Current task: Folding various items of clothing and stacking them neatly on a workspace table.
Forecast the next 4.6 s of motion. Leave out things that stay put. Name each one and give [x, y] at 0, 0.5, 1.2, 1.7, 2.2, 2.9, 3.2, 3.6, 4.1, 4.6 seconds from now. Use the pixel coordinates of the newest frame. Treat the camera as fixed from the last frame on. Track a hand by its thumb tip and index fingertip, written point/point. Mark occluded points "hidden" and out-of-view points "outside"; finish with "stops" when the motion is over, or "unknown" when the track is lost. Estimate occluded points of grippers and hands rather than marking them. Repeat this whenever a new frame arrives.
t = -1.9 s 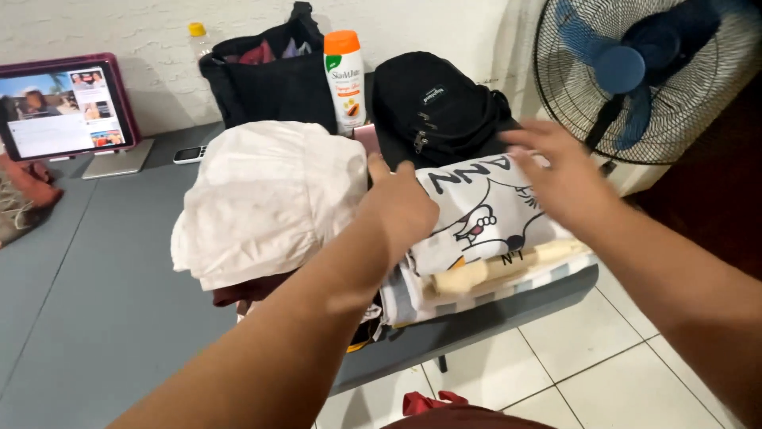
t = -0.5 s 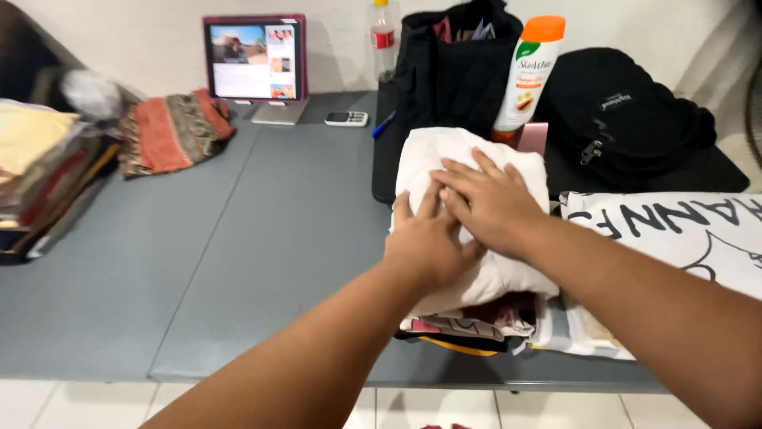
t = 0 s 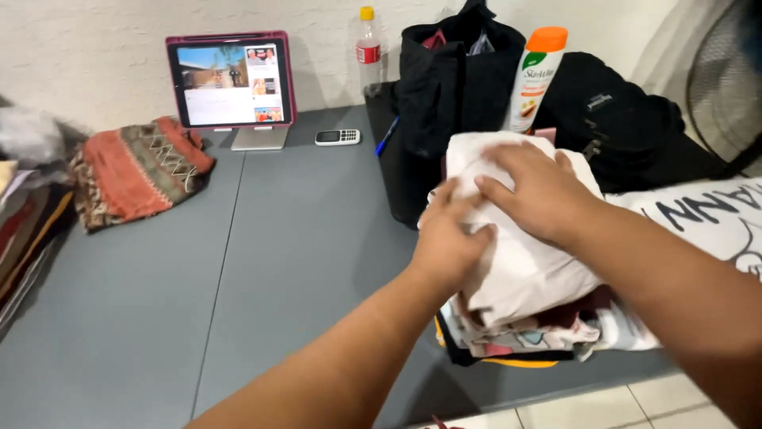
left hand: [498, 233]/[490, 201] [414, 243]/[422, 222] [56, 334]/[80, 327] outside outside outside outside outside outside outside
right hand: [480, 186]/[482, 155] [438, 200]/[438, 156] [163, 343]/[163, 317] outside outside outside outside outside outside outside

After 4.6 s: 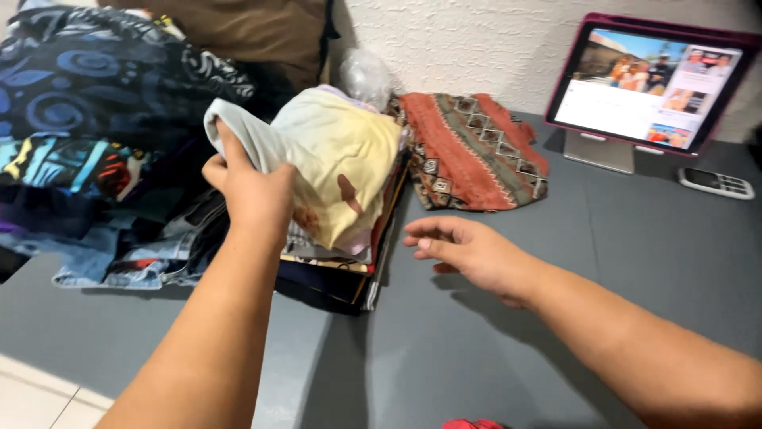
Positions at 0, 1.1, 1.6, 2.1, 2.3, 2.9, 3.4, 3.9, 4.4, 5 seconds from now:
pastel rainbow tie-dye T-shirt: [324, 161] [584, 374] [623, 377] [649, 322] [629, 262] [569, 333] [562, 322] [680, 287] [602, 253] [719, 212]
left hand: [286, 167]/[216, 122] outside/[565, 404] outside/[611, 401] [606, 345]/[598, 334] [572, 270]/[561, 256] [541, 413]/[556, 374] [595, 425]/[598, 366] [639, 346]/[604, 274] outside [585, 174]/[605, 170]
right hand: [423, 244]/[409, 234] outside/[717, 390] outside outside outside outside outside outside [701, 427]/[699, 351] outside

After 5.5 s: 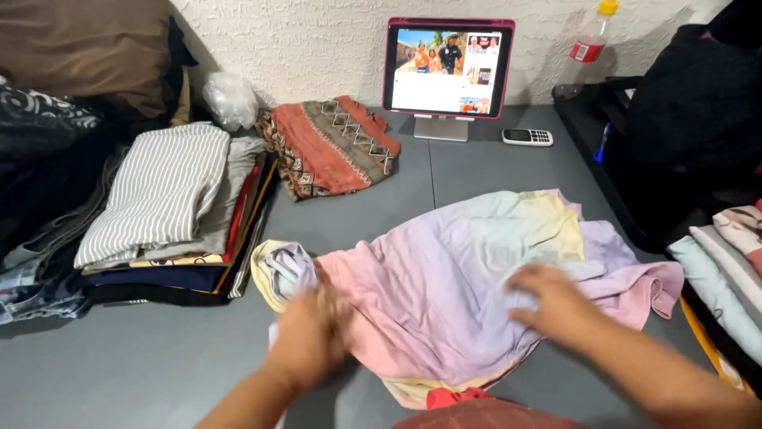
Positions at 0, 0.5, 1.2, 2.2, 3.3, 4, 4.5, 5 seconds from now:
pastel rainbow tie-dye T-shirt: [464, 286] [460, 280] [453, 271] [445, 255] [439, 54] [400, 250] [359, 287] [425, 141]
left hand: [332, 327]/[321, 297] [310, 240]/[313, 239] [317, 260]/[297, 265] [354, 143]/[364, 149] outside [399, 308]/[397, 276] [254, 425]/[283, 368] [255, 155]/[257, 124]
right hand: [516, 324]/[512, 295] [557, 274]/[550, 260] [507, 259]/[510, 231] [472, 239]/[473, 190] unknown

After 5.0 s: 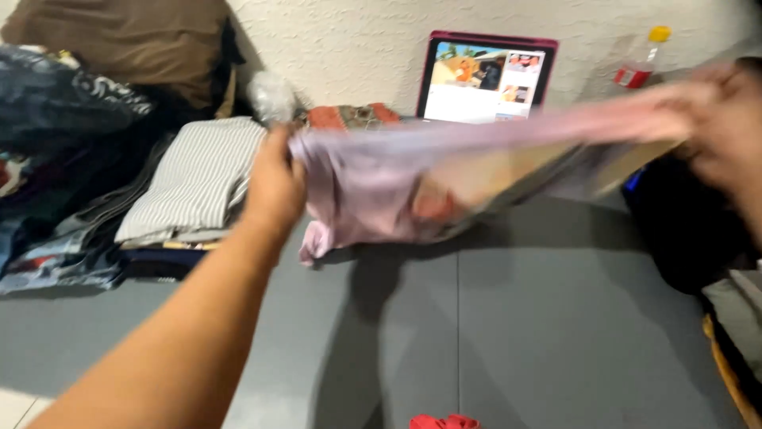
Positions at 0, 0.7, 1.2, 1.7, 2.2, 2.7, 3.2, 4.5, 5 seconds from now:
pastel rainbow tie-dye T-shirt: [458, 167] [454, 286] [501, 108] [454, 295] [468, 250] [474, 288] [494, 140] [439, 199] [438, 159]
left hand: [290, 167]/[295, 138] [300, 339]/[322, 302] [355, 84]/[346, 57] [251, 338]/[286, 337] [284, 200]/[311, 216] [329, 310]/[336, 310] [352, 94]/[367, 80] [163, 134]/[176, 145] [159, 42]/[148, 36]
right hand: [699, 193]/[661, 152] [600, 354]/[611, 328] [724, 88]/[695, 88] [685, 407]/[662, 363] [710, 244]/[656, 270] [618, 351]/[609, 345] [716, 139]/[688, 143] unknown

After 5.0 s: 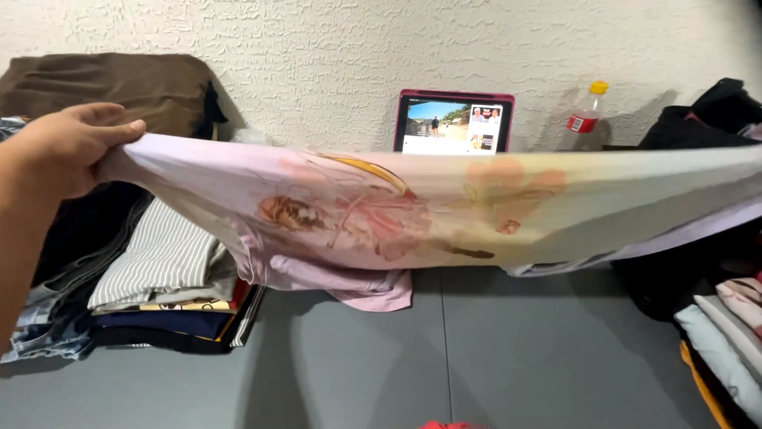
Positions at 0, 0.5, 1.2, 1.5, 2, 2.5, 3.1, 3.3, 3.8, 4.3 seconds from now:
pastel rainbow tie-dye T-shirt: [417, 214] [426, 276] [439, 100] [424, 233] [426, 319] [431, 368] [413, 363] [403, 358] [380, 340] [374, 328]
left hand: [138, 123]/[127, 116] [144, 208]/[161, 194] [174, 140]/[192, 127] [124, 231]/[142, 209] [172, 404]/[170, 378] outside outside/[310, 394] outside/[299, 388] [242, 360]/[249, 351] [187, 337]/[234, 341]

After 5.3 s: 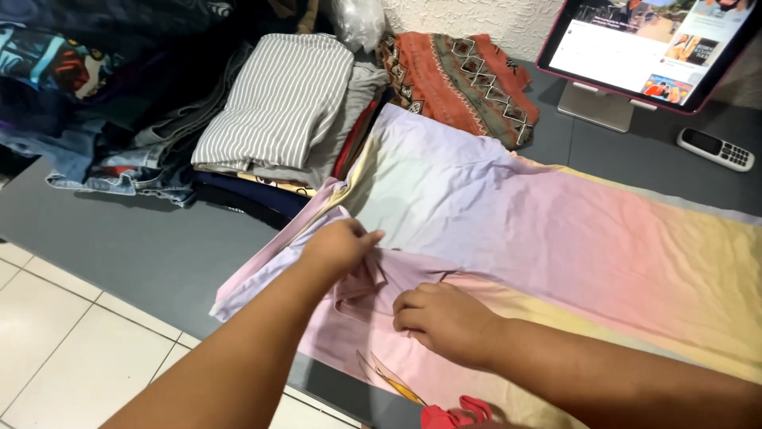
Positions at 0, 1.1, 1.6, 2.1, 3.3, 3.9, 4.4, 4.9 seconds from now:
pastel rainbow tie-dye T-shirt: [500, 268] [517, 283] [547, 267] [542, 263] [533, 367] [526, 385] [501, 363] [502, 359]
left hand: [381, 240]/[365, 248] [341, 232]/[352, 216] [422, 122]/[415, 100] [424, 119]/[417, 102] [294, 321]/[300, 306] [283, 315]/[264, 295] [251, 269]/[255, 257] [297, 260]/[284, 259]
right hand: [412, 340]/[403, 333] [494, 314]/[481, 302] outside/[758, 194] outside unknown

